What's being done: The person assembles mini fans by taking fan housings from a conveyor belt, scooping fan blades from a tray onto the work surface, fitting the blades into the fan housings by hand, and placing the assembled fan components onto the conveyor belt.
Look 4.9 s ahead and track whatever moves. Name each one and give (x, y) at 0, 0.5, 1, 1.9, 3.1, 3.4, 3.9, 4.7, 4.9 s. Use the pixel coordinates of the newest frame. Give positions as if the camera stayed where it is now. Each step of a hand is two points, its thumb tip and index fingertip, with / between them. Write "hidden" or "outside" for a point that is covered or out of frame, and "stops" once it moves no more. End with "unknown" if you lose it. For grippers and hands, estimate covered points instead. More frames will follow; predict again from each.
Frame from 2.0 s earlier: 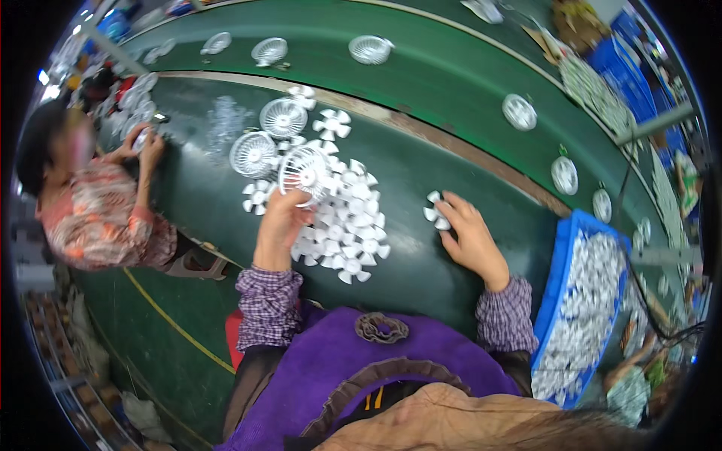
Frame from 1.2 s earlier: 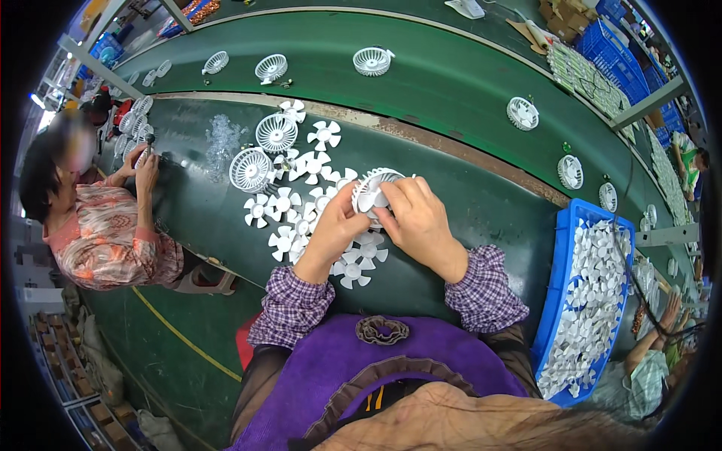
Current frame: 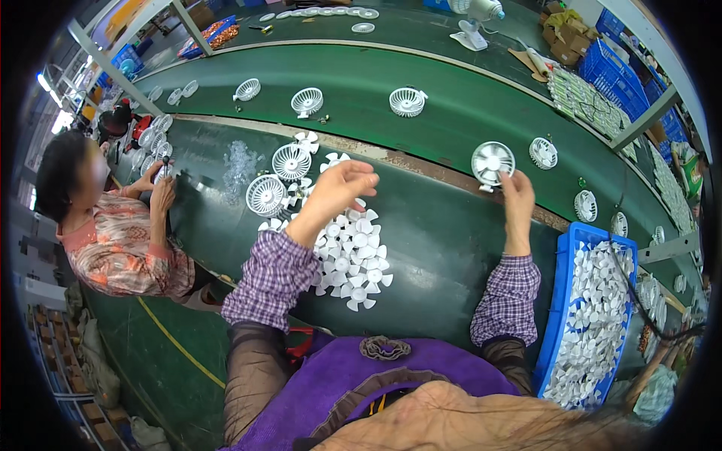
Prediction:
white round fan housing: (493, 163) (531, 159) stops
white round fan housing: (407, 101) (422, 104) (370, 107) (448, 271) (285, 234) (307, 228) (339, 218) (357, 249) (374, 232)
white round fan housing: (307, 101) (307, 101) (337, 89) (456, 242) (447, 250) stops
white plastic fan blade: (493, 163) (531, 161) stops
white plastic fan blade: hidden hidden hidden hidden (389, 200) (401, 198) (332, 218) (351, 253) (370, 231)
left hand: (375, 178)/(369, 171) (416, 105)/(396, 105) (351, 104)/(342, 104) (437, 239)/(430, 235) (301, 234)/(309, 222) (318, 233)/(325, 226) (355, 241)/(361, 216) (378, 253)/(377, 234) (389, 242)/(388, 223)
right hand: (503, 174)/(503, 172) (498, 203)/(499, 211) (494, 200)/(496, 208) (509, 197)/(504, 200) (411, 192)/(412, 183) (420, 209)/(419, 195) (377, 235)/(378, 213) (386, 255)/(390, 232) (401, 236)/(404, 222)

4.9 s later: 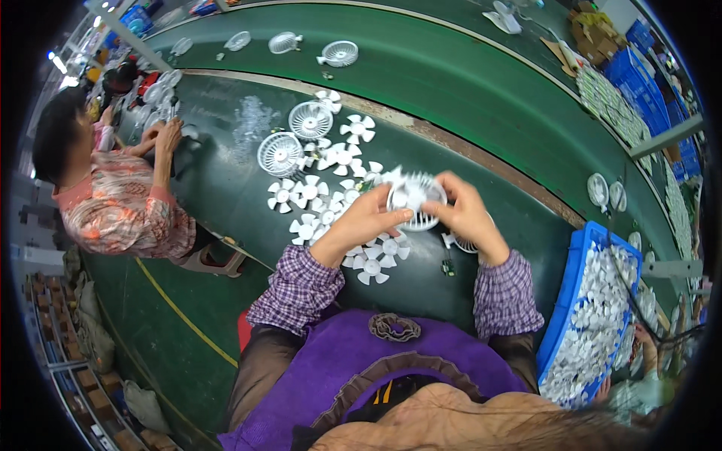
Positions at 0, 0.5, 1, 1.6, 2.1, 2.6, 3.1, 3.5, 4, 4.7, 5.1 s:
white round fan housing: (416, 202) (593, 156) stops
white round fan housing: (466, 237) (466, 237) (356, 145) (301, 189) (342, 175) (381, 181) (394, 194) (402, 228) (526, 140) (591, 180) (591, 180)
white plastic fan blade: (415, 201) (592, 156) stops
white plastic fan blade: hidden hidden hidden (388, 189) (437, 184) (416, 186) (399, 199) (403, 234) (526, 141) (591, 180) (591, 180)
white plastic fan blade: hidden hidden hidden hidden hidden hidden hidden hidden hidden (383, 189) (434, 177)
left hand: (411, 213)/(410, 193) (459, 209)/(458, 191) (335, 139)/(341, 123) (291, 188)/(302, 175) (329, 177)/(336, 163) (369, 201)/(371, 168) (395, 200)/(388, 181) (399, 228)/(396, 204) (339, 266)/(341, 269) (372, 262)/(376, 260) (357, 247)/(364, 243)
right hand: (423, 208)/(427, 193) (524, 184)/(517, 184) (499, 191)/(498, 190) (405, 193)/(402, 185) (438, 198)/(441, 182) (414, 197)/(422, 173) (403, 210)/(403, 188) (406, 232)/(413, 203) (532, 155)/(552, 150) (386, 204)/(385, 198) (440, 184)/(443, 177)

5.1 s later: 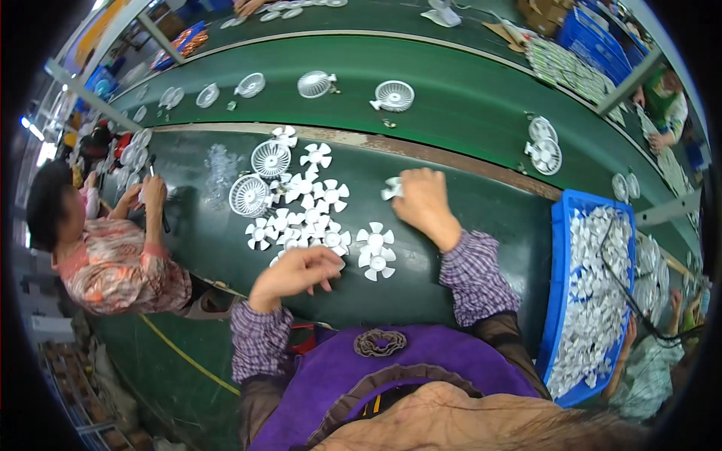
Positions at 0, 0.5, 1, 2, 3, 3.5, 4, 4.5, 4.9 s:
white round fan housing: (394, 96) (394, 96) (394, 96) (399, 76) (338, 197) (362, 220) (438, 136) (490, 135) (490, 135)
white round fan housing: (314, 85) (325, 82) (323, 97) hidden (341, 176) (341, 176) (341, 176) (359, 177) (350, 154)
white plastic fan blade: (395, 188) (412, 188) (411, 186) (401, 189) (346, 199) (369, 225) (439, 136) (491, 136) (491, 136)
left hand: (332, 270)/(339, 264) (319, 98)/(306, 77) (322, 112)/(323, 85) (395, 86)/(395, 90) (359, 214)/(351, 184) (375, 226)/(370, 205) (313, 174)/(307, 158) (355, 202)/(369, 166) (347, 160)/(348, 134)
right hand: (402, 194)/(404, 186) (418, 201)/(417, 185) (408, 203)/(414, 187) (406, 195)/(409, 179) (362, 210)/(359, 187) (384, 231)/(385, 204) (446, 146)/(449, 136) (393, 272)/(372, 259) (394, 269)/(386, 254)

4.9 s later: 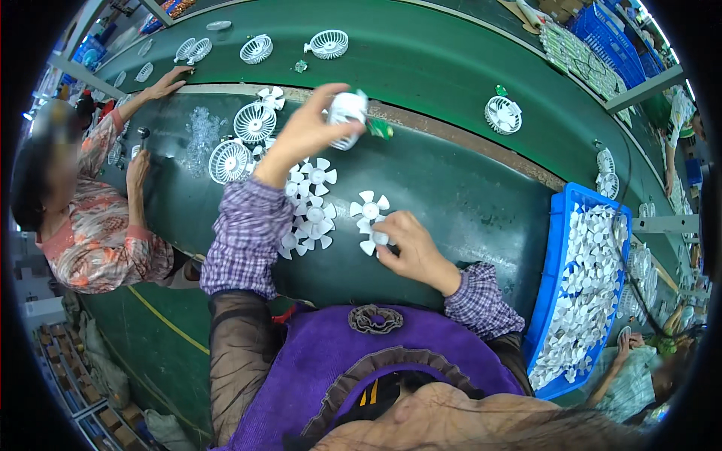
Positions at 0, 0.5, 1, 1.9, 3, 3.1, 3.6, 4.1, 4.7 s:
white round fan housing: (347, 118) (322, 182) (379, 183) (395, 174) (566, 142) stops
white round fan housing: (328, 44) (328, 44) (328, 44) (328, 44) (309, 85) (270, 114) (305, 185) (324, 173) (370, 181)
white plastic fan blade: (378, 237) (429, 197) (380, 188) (395, 174) (566, 143) stops
white plastic fan blade: (370, 210) (370, 210) (370, 210) (370, 210) (370, 210) (370, 210) (398, 172) (396, 168) (372, 184)
left hand: (343, 124)/(347, 95) (309, 178)/(321, 166) (367, 205)/(372, 171) (386, 181)/(381, 157) (280, 90)/(280, 93) (246, 128)/(249, 119) (302, 196)/(311, 167) (318, 189)/(324, 161) (376, 186)/(373, 170)
right hand: (385, 245)/(379, 228) (446, 203)/(447, 186) (387, 204)/(391, 179) (401, 176)/(403, 161) (396, 190)/(401, 175) (369, 225)/(367, 195) (409, 162)/(420, 159) (400, 177)/(402, 157) (377, 196)/(377, 171)

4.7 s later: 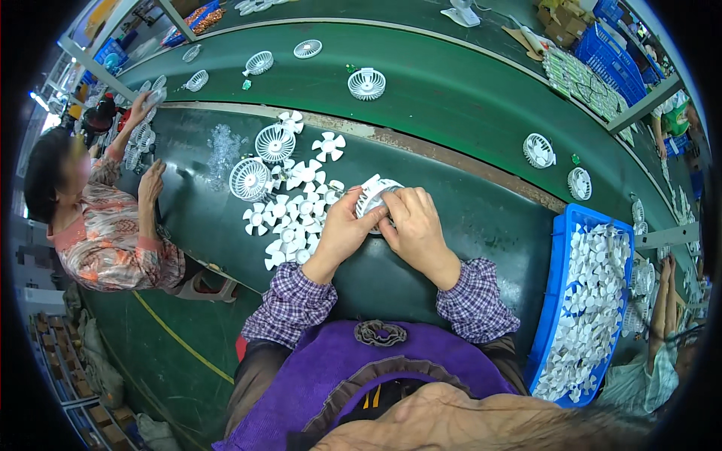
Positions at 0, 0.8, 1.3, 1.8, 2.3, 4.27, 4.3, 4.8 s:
white round fan housing: (380, 203) (467, 150) (547, 161) stops
white round fan housing: (367, 83) (367, 83) (396, 92) (275, 150) (274, 192) (468, 138) (472, 136) (502, 129)
white plastic fan blade: (381, 206) (467, 151) (547, 162) stops
white plastic fan blade: hidden hidden hidden (333, 197) (395, 198) (469, 139) (473, 137) (502, 130)
left hand: (385, 210)/(383, 195) (385, 167)/(382, 169) (381, 102)/(380, 97) (275, 158)/(283, 143) (283, 195)/(293, 184) (314, 171)/(314, 167) (294, 155)/(294, 152) (267, 141)/(265, 141)
right hand: (386, 219)/(386, 196) (472, 167)/(477, 157) (459, 177)/(462, 181) (383, 208)/(366, 192) (397, 186)/(399, 185) (473, 157)/(483, 150) (490, 152)/(503, 145) (345, 168)/(323, 152)

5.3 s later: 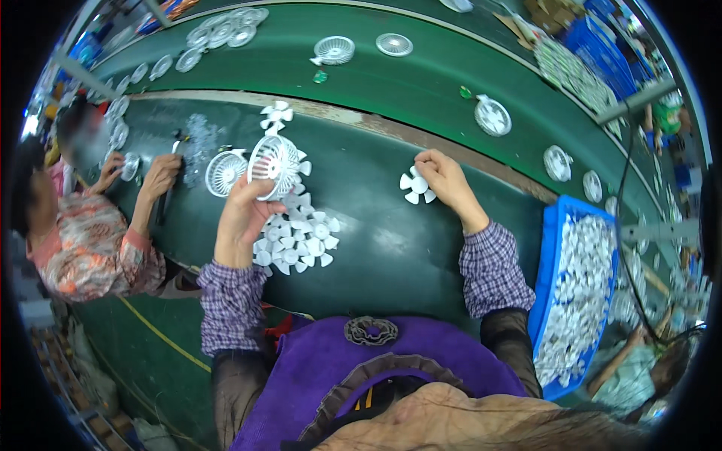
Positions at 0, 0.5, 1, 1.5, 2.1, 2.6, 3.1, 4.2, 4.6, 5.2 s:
white round fan housing: (274, 167) (364, 196) (381, 196) (391, 211) (503, 117) stops
white round fan housing: (334, 50) (334, 50) (334, 50) (334, 50) (334, 50) (406, 78) (291, 100) (268, 221) (313, 211) (354, 185)
white plastic fan blade: (419, 185) (437, 200) (394, 206) (391, 211) (502, 118) stops
white plastic fan blade: hidden hidden hidden hidden hidden hidden hidden (351, 207) (418, 220) (424, 209)
left hand: (268, 181)/(278, 162) (356, 198)/(356, 181) (368, 213)/(371, 180) (385, 212)/(382, 186) (406, 118)/(390, 100) (398, 85)/(390, 88) (285, 114)/(294, 97) (263, 216)/(268, 204) (310, 206)/(314, 193) (344, 203)/(343, 175)
right hand: (418, 166)/(417, 163) (440, 209)/(437, 193) (396, 214)/(401, 191) (405, 214)/(416, 182) (487, 158)/(492, 153) (469, 160)/(469, 165) (463, 165)/(463, 169) (342, 214)/(345, 198) (417, 217)/(425, 198) (426, 221)/(432, 199)

